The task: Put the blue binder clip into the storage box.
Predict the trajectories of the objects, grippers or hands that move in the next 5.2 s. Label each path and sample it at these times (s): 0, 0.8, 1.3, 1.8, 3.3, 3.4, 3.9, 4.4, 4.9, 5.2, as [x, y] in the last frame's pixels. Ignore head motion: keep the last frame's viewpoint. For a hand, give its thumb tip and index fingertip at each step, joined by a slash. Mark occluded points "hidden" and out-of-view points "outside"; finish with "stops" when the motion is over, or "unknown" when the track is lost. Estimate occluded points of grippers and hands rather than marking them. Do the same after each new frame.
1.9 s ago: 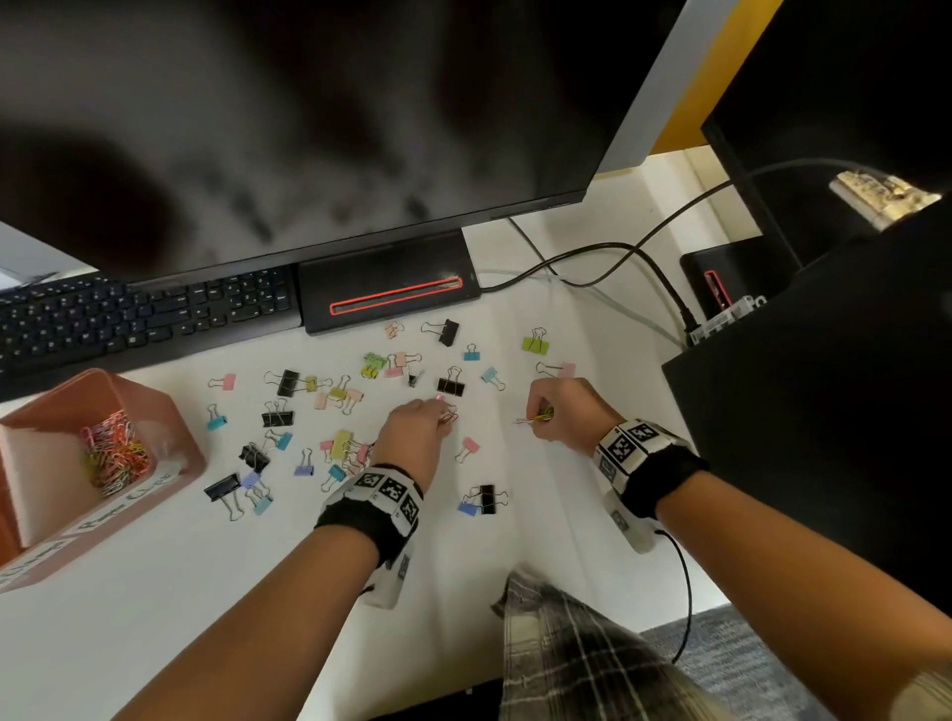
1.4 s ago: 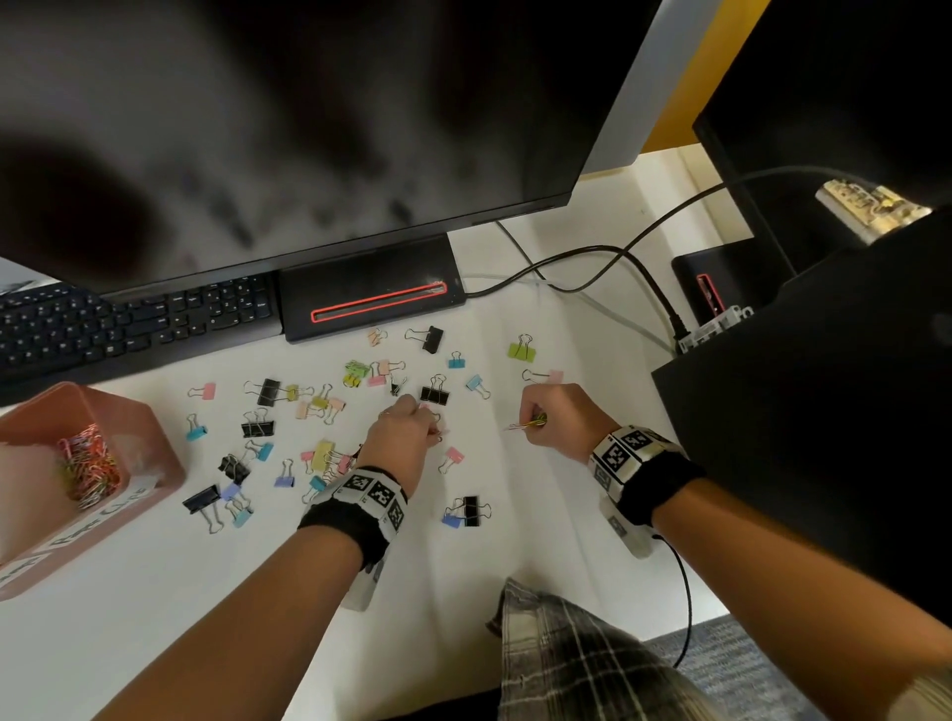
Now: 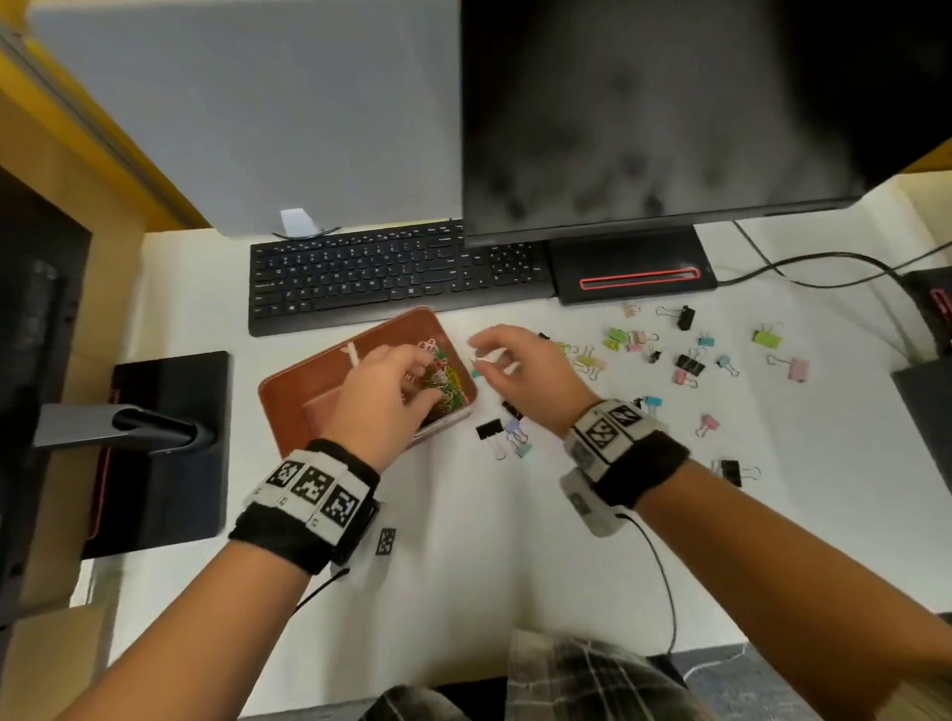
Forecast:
blue binder clip: hidden [538, 411] [453, 413] [340, 415] [351, 406] [351, 406] [351, 406] [351, 406] hidden hidden
blue binder clip: [479, 370] [479, 370] [479, 370] [479, 370] [533, 402] [533, 404] [533, 408] [480, 383] [392, 397] [341, 405]
black binder clip: [489, 428] [466, 441] [451, 449] [335, 463] [335, 463] [335, 463] [335, 463] [335, 463] hidden hidden
black binder clip: [512, 409] [516, 422] [520, 431] [320, 407] [331, 396] [331, 396] [331, 396] [331, 396] hidden hidden
left hand: [436, 389]/[435, 359] [504, 458]/[511, 424] [469, 452]/[470, 436] [298, 405]/[296, 379] [543, 399]/[545, 370] [545, 403]/[547, 378] [540, 408]/[549, 383] [492, 383]/[502, 367] [271, 425]/[289, 386] [441, 412]/[458, 393]
right hand: [477, 364]/[469, 342] [526, 427]/[524, 417] [526, 421]/[525, 426] [350, 399]/[349, 403] [583, 387]/[572, 377] [580, 395]/[569, 375] [599, 420]/[586, 402] [557, 386]/[546, 378] [318, 428]/[298, 398] [533, 394]/[528, 364]

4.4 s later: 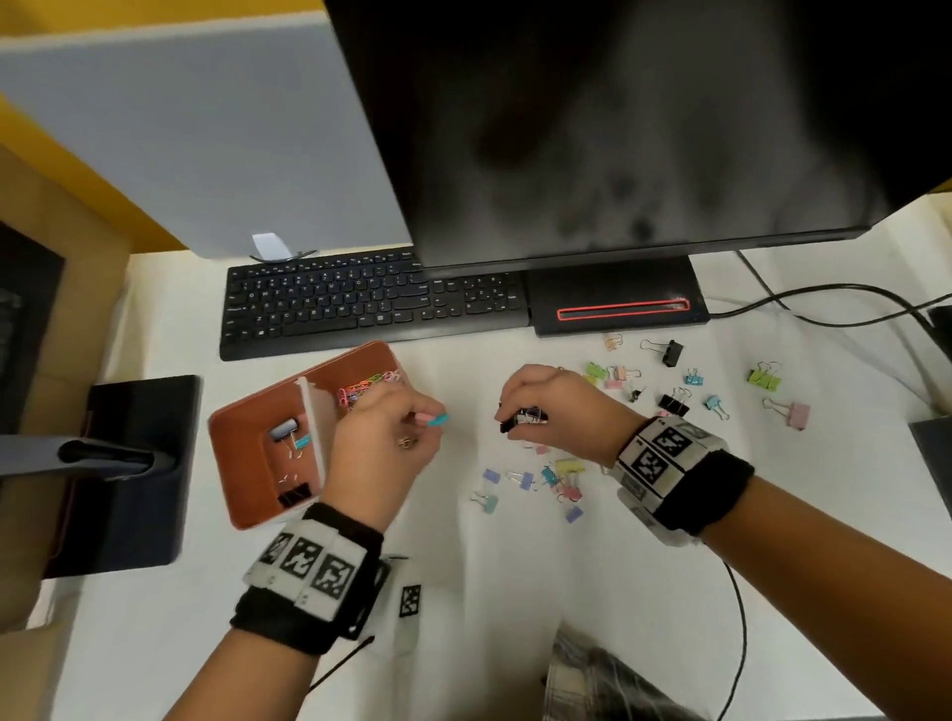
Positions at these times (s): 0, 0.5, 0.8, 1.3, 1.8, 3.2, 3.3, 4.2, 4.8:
blue binder clip: [437, 421] [349, 430] [300, 436] [300, 436] [300, 436] hidden hidden hidden hidden
blue binder clip: [549, 476] [549, 476] [549, 476] [549, 476] [549, 476] [549, 476] [548, 473] [540, 455] [527, 462]
left hand: [433, 431]/[442, 415] [203, 467]/[227, 425] [369, 464]/[387, 444] [505, 519]/[508, 460] [489, 492]/[501, 485] [522, 493]/[532, 431] [535, 500]/[542, 432] [538, 474]/[551, 431] [543, 471]/[536, 467]
right hand: [509, 432]/[499, 423] [247, 472]/[232, 439] [481, 441]/[480, 407] [558, 504]/[547, 444] [565, 473]/[556, 457] [610, 492]/[627, 428] [616, 496]/[626, 436] [597, 472]/[583, 444] [586, 458]/[584, 442]

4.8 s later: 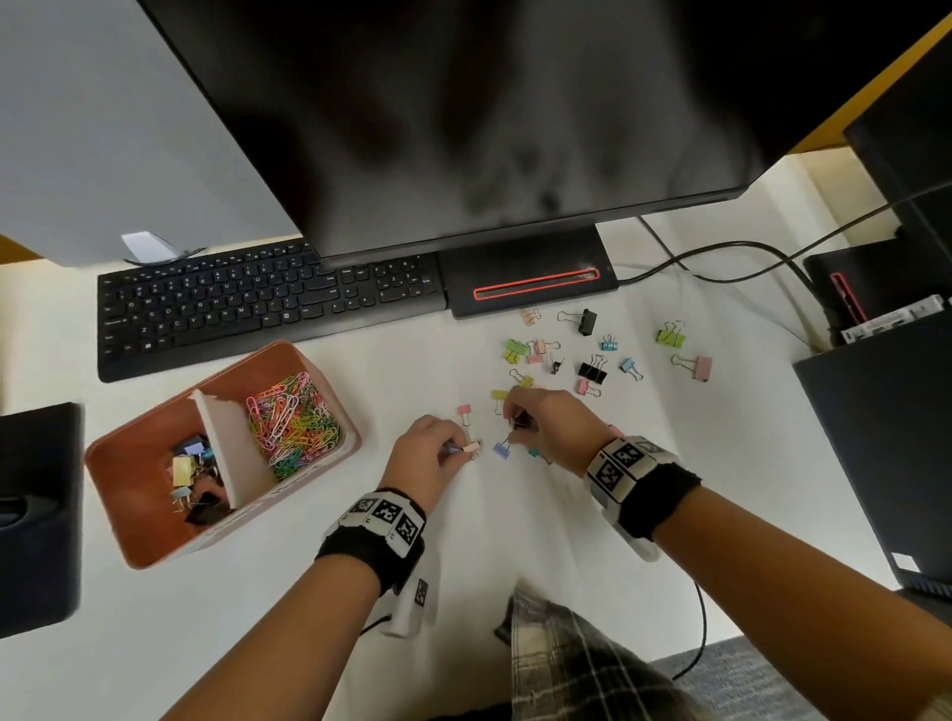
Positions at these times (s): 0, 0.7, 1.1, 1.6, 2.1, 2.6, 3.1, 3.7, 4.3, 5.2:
blue binder clip: [534, 452] [534, 452] [534, 452] [539, 443] [538, 398] [551, 407] [561, 405] [566, 420] [569, 414] [557, 421]
periwinkle blue binder clip: [501, 449] [501, 449] [501, 449] [501, 449] [501, 449] [500, 449] [506, 453] [490, 435] [477, 430] hidden
yellow binder clip: [500, 395] [500, 395] [500, 395] [500, 395] [500, 395] [500, 395] [500, 395] [500, 395] [502, 425] [503, 425]
left hand: [472, 453]/[466, 450] [140, 510]/[142, 477] [375, 461]/[381, 428] [473, 416]/[486, 393] [465, 439]/[469, 431] [503, 462]/[525, 429] [509, 454]/[520, 428] [495, 448]/[502, 417] [488, 442]/[488, 426] [494, 446]/[496, 414]
right hand: [513, 435]/[510, 419] [158, 509]/[130, 452] [492, 460]/[502, 417] [547, 443]/[537, 440] [541, 405]/[520, 374] [538, 417]/[528, 393] [544, 416]/[540, 403] [555, 437]/[535, 420] [545, 424]/[541, 417] [552, 429]/[552, 421]

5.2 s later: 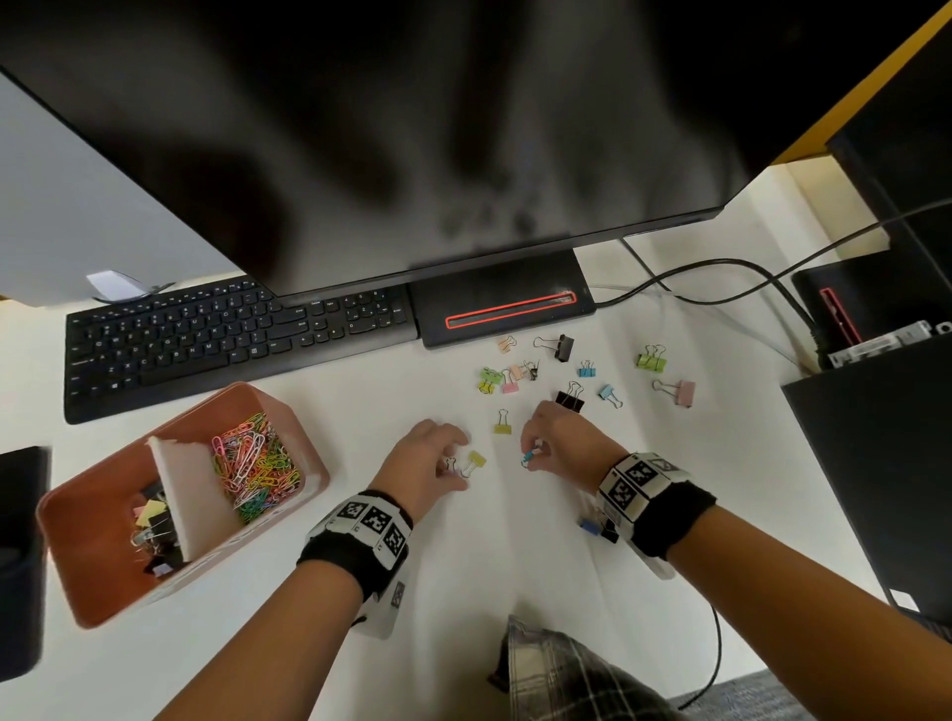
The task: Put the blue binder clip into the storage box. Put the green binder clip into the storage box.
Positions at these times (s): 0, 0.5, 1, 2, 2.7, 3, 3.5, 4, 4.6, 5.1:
blue binder clip: [530, 456] [522, 425] hidden hidden hidden hidden hidden hidden hidden hidden
small green binder clip: [489, 381] [489, 381] [489, 381] [489, 381] [492, 380] [470, 403] [448, 431] [461, 420] [431, 442] [425, 442]
yellow binder clip: [476, 459] [470, 452] [440, 474] hidden hidden hidden hidden hidden hidden hidden
left hand: [465, 482]/[468, 449] [474, 460]/[475, 438] [441, 475]/[443, 463] [100, 476]/[143, 479] [482, 403]/[499, 366] [468, 407]/[483, 396] [449, 437]/[473, 419] [465, 420]/[473, 415] [453, 441]/[454, 438] [447, 442]/[448, 438]
right hand: [527, 463]/[527, 454] [522, 426]/[498, 412] [498, 443]/[494, 445] [195, 509]/[193, 495] [500, 394]/[501, 339] [498, 399]/[487, 388] [510, 437]/[501, 426] [529, 425]/[523, 412] [518, 446]/[510, 424] [509, 430]/[502, 425]

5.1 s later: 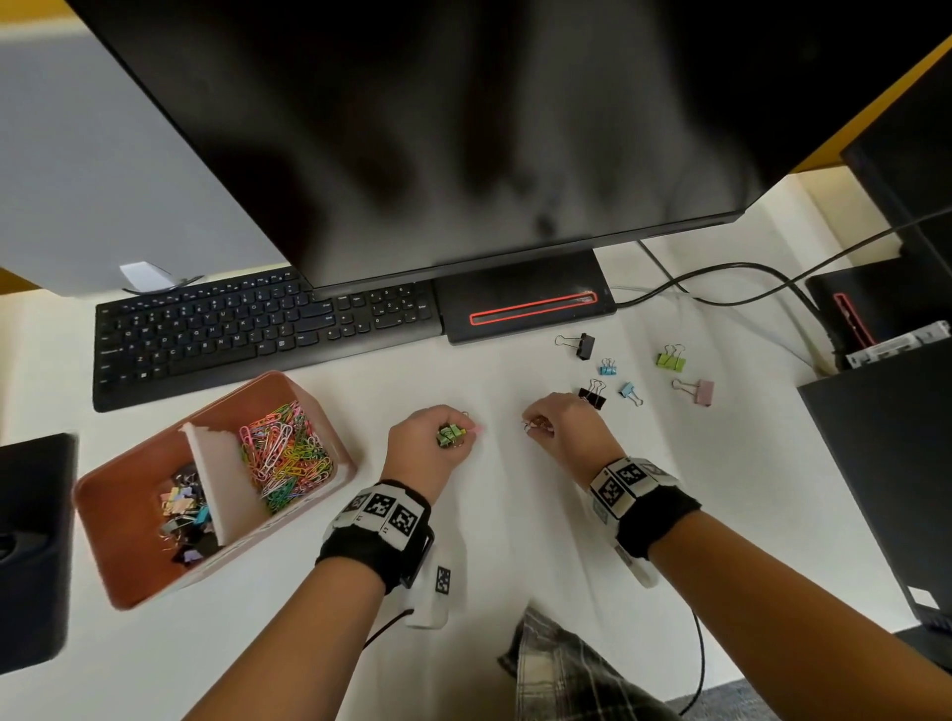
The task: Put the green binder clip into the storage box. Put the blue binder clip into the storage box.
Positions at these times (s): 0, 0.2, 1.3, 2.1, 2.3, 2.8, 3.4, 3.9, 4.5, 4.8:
light blue binder clip: [626, 389] [626, 389] [626, 389] [626, 389] [626, 389] [626, 389] [629, 396] [630, 429] [257, 498] hidden
small green binder clip: [451, 434] [444, 440] [188, 475] hidden hidden hidden hidden hidden hidden hidden
black binder clip: [636, 517] [636, 517] [636, 517] [636, 517] [636, 517] [659, 466] [648, 404] [640, 431] [275, 494] hidden
periwinkle blue binder clip: [611, 520] [611, 520] [611, 520] [611, 520] [611, 520] [602, 489] [600, 467] [592, 472] hidden hidden
left hand: [474, 434]/[475, 430] [467, 439]/[469, 436] [262, 451]/[256, 448] [460, 472]/[474, 432] [581, 498]/[590, 468] [613, 496]/[620, 487] [606, 472]/[628, 444] [598, 471]/[606, 460] [197, 537]/[177, 521] [106, 508]/[117, 458]
right hand: [533, 425]/[525, 420] [527, 427]/[520, 422] [330, 464]/[308, 449] [560, 506]/[568, 441] [636, 545]/[633, 473] [642, 492]/[642, 463] [631, 410]/[625, 384] [623, 432]/[623, 425] [247, 516]/[233, 509] [146, 529]/[138, 462]

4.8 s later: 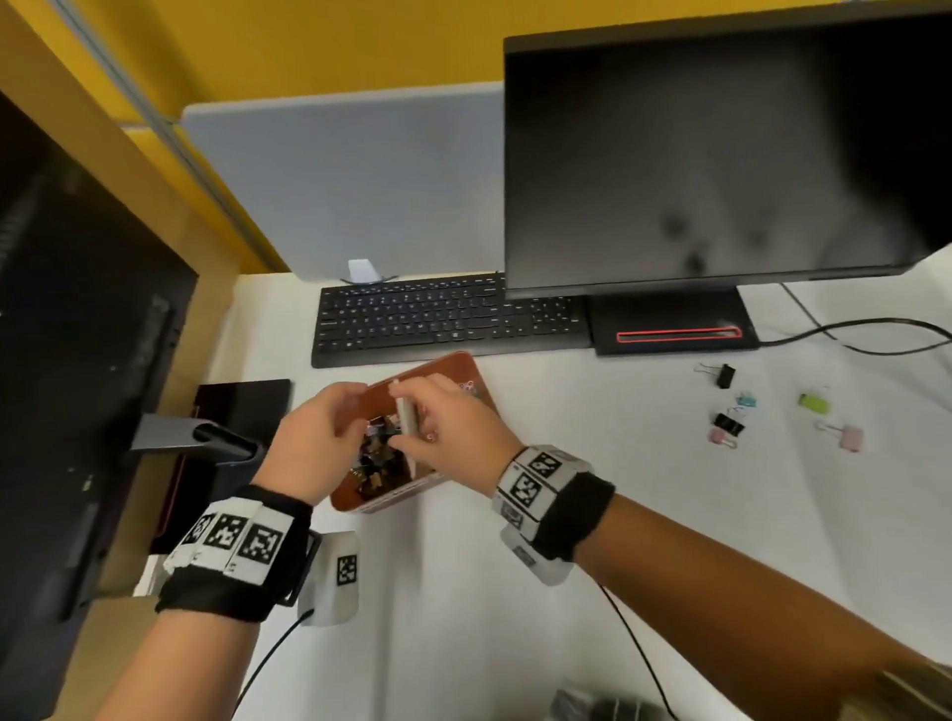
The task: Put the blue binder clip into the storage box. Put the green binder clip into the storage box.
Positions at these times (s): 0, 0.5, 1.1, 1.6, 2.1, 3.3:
large green binder clip: [814, 403] [814, 403] [778, 401] [770, 405] [780, 414] [489, 405]
large pink binder clip: [851, 437] hidden hidden [781, 421] hidden hidden
black binder clip: [724, 376] [724, 376] [724, 376] [726, 375] [702, 396] [403, 408]
small blue binder clip: [745, 400] [745, 400] [745, 400] [745, 400] [730, 386] hidden
black binder clip: [727, 424] [727, 424] [720, 424] [717, 377] hidden hidden
left hand: [361, 421]/[370, 388] [731, 451]/[750, 390] [715, 433]/[739, 420] [719, 389]/[740, 369] [706, 400]/[729, 393] [425, 429]/[428, 396]
right hand: [392, 439]/[389, 391] [841, 471]/[861, 383] [791, 428]/[787, 395] [772, 428]/[762, 395] [771, 422]/[760, 390] [478, 415]/[481, 407]

